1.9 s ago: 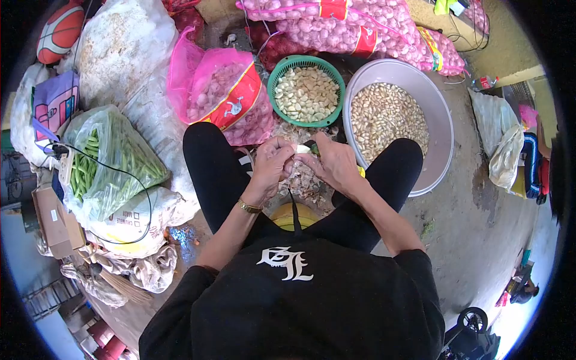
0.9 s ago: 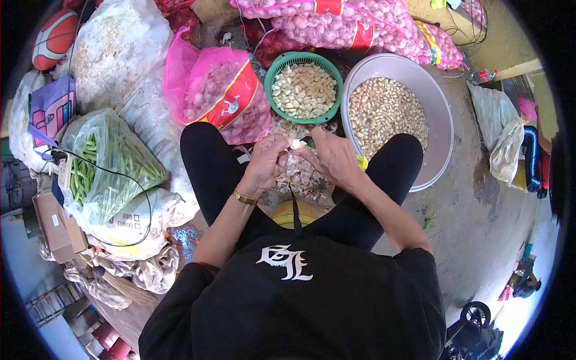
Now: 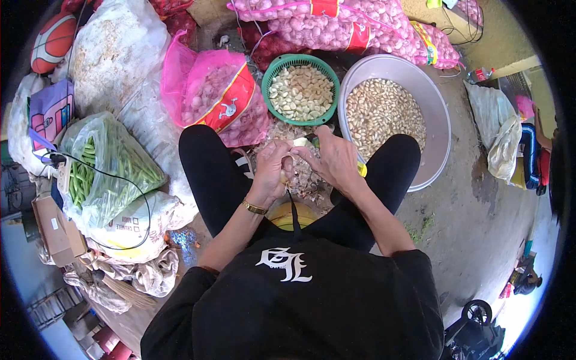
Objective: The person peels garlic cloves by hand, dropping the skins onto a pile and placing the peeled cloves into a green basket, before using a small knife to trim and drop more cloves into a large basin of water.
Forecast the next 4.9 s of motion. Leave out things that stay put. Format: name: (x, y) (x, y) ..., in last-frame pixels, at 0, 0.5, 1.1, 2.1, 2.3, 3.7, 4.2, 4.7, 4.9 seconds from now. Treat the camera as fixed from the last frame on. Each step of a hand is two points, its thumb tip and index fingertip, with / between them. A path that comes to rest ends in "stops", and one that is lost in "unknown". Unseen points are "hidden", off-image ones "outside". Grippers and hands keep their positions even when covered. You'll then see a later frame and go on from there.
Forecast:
small yellow-handled knife: (337, 153) (338, 153) (336, 155) (336, 154) (337, 153) (335, 153) (332, 157) (329, 155) (321, 147)
garlic clove: (300, 142) (302, 142) (301, 144) (299, 147) (299, 147) (300, 144) (283, 131) (281, 131) (285, 135)
left hand: (287, 142)/(290, 147) (288, 141)/(291, 146) (288, 141)/(290, 146) (290, 140)/(290, 145) (294, 141)/(291, 147) (292, 139)/(293, 142) (272, 133)/(280, 131) (270, 133)/(276, 132) (274, 134)/(277, 135)
right hand: (297, 151)/(322, 139) (299, 150)/(323, 139) (298, 153)/(319, 143) (299, 154)/(322, 146) (298, 157)/(320, 146) (300, 150)/(317, 143) (299, 153)/(316, 147) (301, 156)/(316, 144) (294, 141)/(299, 130)

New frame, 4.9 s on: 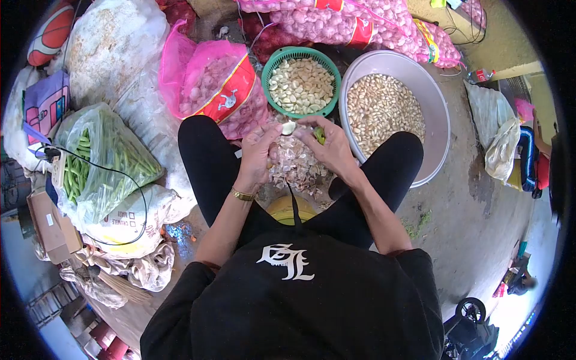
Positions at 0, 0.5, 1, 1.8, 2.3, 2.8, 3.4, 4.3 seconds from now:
small yellow-handled knife: (325, 141) (327, 136) (335, 155) (324, 153) (319, 145) (334, 137) stops
garlic clove: (288, 128) (289, 127) (296, 129) (285, 126) (284, 131) (294, 138) stops
left hand: (278, 127)/(280, 128) (279, 128)/(281, 126) (287, 142)/(290, 132) (275, 128)/(281, 118) (273, 127)/(282, 126) (286, 133)/(292, 132) stops
right hand: (298, 134)/(303, 123) (310, 129)/(316, 122) (311, 125)/(302, 132) (297, 133)/(293, 134) (299, 136)/(310, 126) (293, 150)/(315, 129) (293, 150)/(317, 129) (295, 148)/(317, 136)

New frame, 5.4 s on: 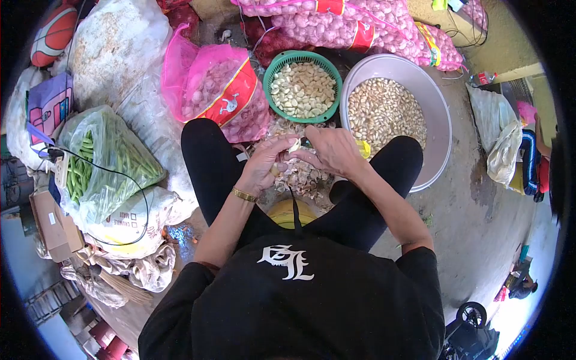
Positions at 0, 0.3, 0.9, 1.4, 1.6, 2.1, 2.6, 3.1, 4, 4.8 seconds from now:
small yellow-handled knife: (335, 145) (335, 146) (325, 145) (319, 144) (319, 143) (326, 147) (326, 154) (337, 143) (270, 99) (288, 123)
garlic clove: (294, 145) (295, 145) (294, 140) (295, 141) (295, 141) (291, 135) (289, 127) hidden hidden hidden
left hand: (292, 140)/(298, 137) (290, 138)/(296, 136) (287, 136)/(292, 133) (289, 137)/(290, 134) (289, 138)/(290, 136) (283, 132)/(284, 129) (281, 125)/(282, 123) (282, 83)/(286, 89) (185, 215)/(190, 219) (193, 222)/(192, 223)
right hand: (296, 155)/(317, 140) (296, 154)/(315, 142) (301, 146)/(314, 135) (301, 136)/(307, 129) (301, 138)/(307, 130) (302, 143)/(305, 138) (310, 148)/(313, 142) (322, 138)/(325, 133) (260, 102)/(266, 98) (276, 125)/(282, 116)

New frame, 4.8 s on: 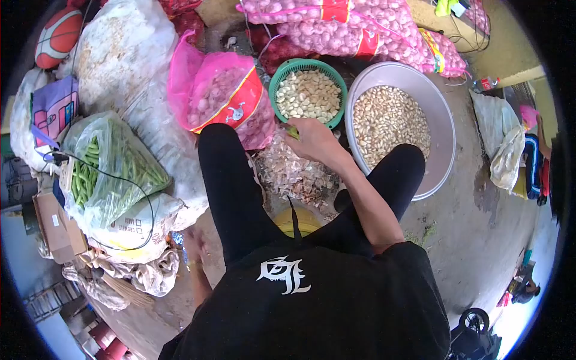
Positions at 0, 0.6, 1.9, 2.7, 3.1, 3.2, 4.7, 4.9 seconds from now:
small yellow-handled knife: (294, 133) (315, 146) (313, 155) (318, 148) (319, 146) (318, 145) (330, 135) (337, 129)
garlic clove: hidden hidden hidden hidden hidden hidden (296, 97) (292, 85)
left hand: (198, 228)/(197, 229) (278, 100)/(287, 99) (193, 237)/(198, 228) (201, 236)/(200, 234) (198, 239)/(196, 239) (196, 242)/(194, 244) (294, 103)/(294, 93) (289, 89)/(288, 82)
right hand: (282, 136)/(288, 126) (289, 145)/(294, 138) (299, 151)/(300, 146) (305, 147)/(306, 138) (305, 145)/(305, 137) (305, 143)/(304, 137) (306, 99)/(302, 102) (309, 88)/(309, 96)

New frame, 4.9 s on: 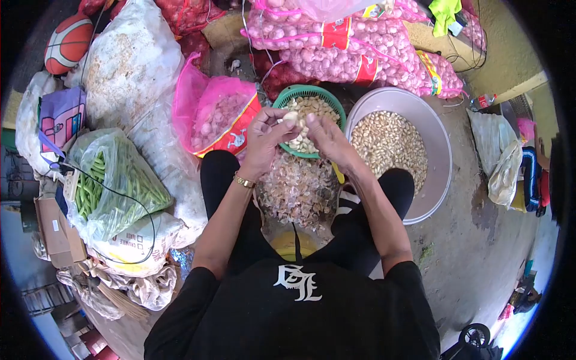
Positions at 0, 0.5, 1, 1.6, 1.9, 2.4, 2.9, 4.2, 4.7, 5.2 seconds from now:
small yellow-handled knife: (332, 160) (329, 145) (334, 150) (333, 140) (334, 140) (335, 138) (336, 149) (329, 136) (331, 131) (330, 130)
garlic clove: (291, 118) (299, 108) (303, 111) (303, 115) (293, 107) (305, 117) (303, 121) (293, 115) (298, 120) (297, 120)
left hand: (288, 122)/(287, 114) (296, 114)/(293, 105) (301, 119)/(301, 109) (301, 122)/(302, 107) (292, 114)/(294, 103) (304, 127)/(302, 111) (302, 129)/(303, 115) (285, 115)/(290, 104) (291, 116)/(302, 111) (290, 114)/(302, 111)
right hand: (307, 121)/(307, 128) (310, 106)/(309, 117) (312, 105)/(316, 125) (308, 115)/(312, 119) (306, 125)/(310, 125) (309, 118)/(316, 117) (308, 118)/(314, 128) (307, 119)/(314, 115) (306, 118)/(318, 117) (303, 123)/(315, 118)

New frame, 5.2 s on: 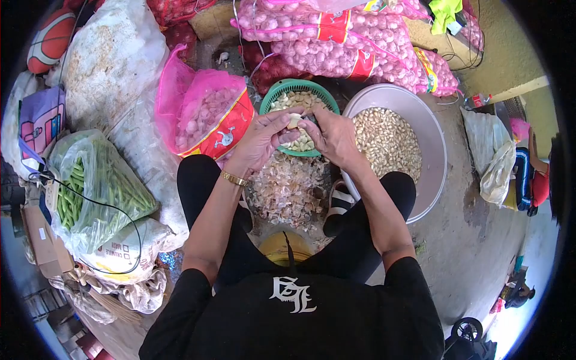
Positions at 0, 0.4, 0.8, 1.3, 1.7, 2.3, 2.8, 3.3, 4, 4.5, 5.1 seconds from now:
small yellow-handled knife: (330, 132) (330, 131) (329, 136) (319, 153) (318, 156) (316, 134) (313, 127) (319, 126) (317, 125) (315, 129) (324, 124)
garlic clove: (293, 121) (293, 118) (290, 124) (274, 115) (270, 110) (276, 115) (284, 116) (274, 110) (286, 112) stops
left hand: (286, 114)/(300, 110) (286, 115)/(296, 107) (281, 119)/(290, 111) (269, 110)/(279, 104) (260, 106)/(273, 99) (269, 114)/(275, 104) (281, 120)/(282, 109) (268, 107)/(276, 100) (286, 120)/(285, 105) (276, 108)/(279, 97) (276, 112)/(284, 101)
right hand: (300, 124)/(313, 119) (298, 123)/(312, 120) (295, 133)/(310, 126) (284, 161)/(300, 149) (286, 159)/(298, 150) (293, 123)/(292, 115) (294, 121)/(294, 115) (298, 122)/(299, 123) (293, 116)/(295, 111) (295, 122)/(298, 119) (296, 115)/(298, 109)

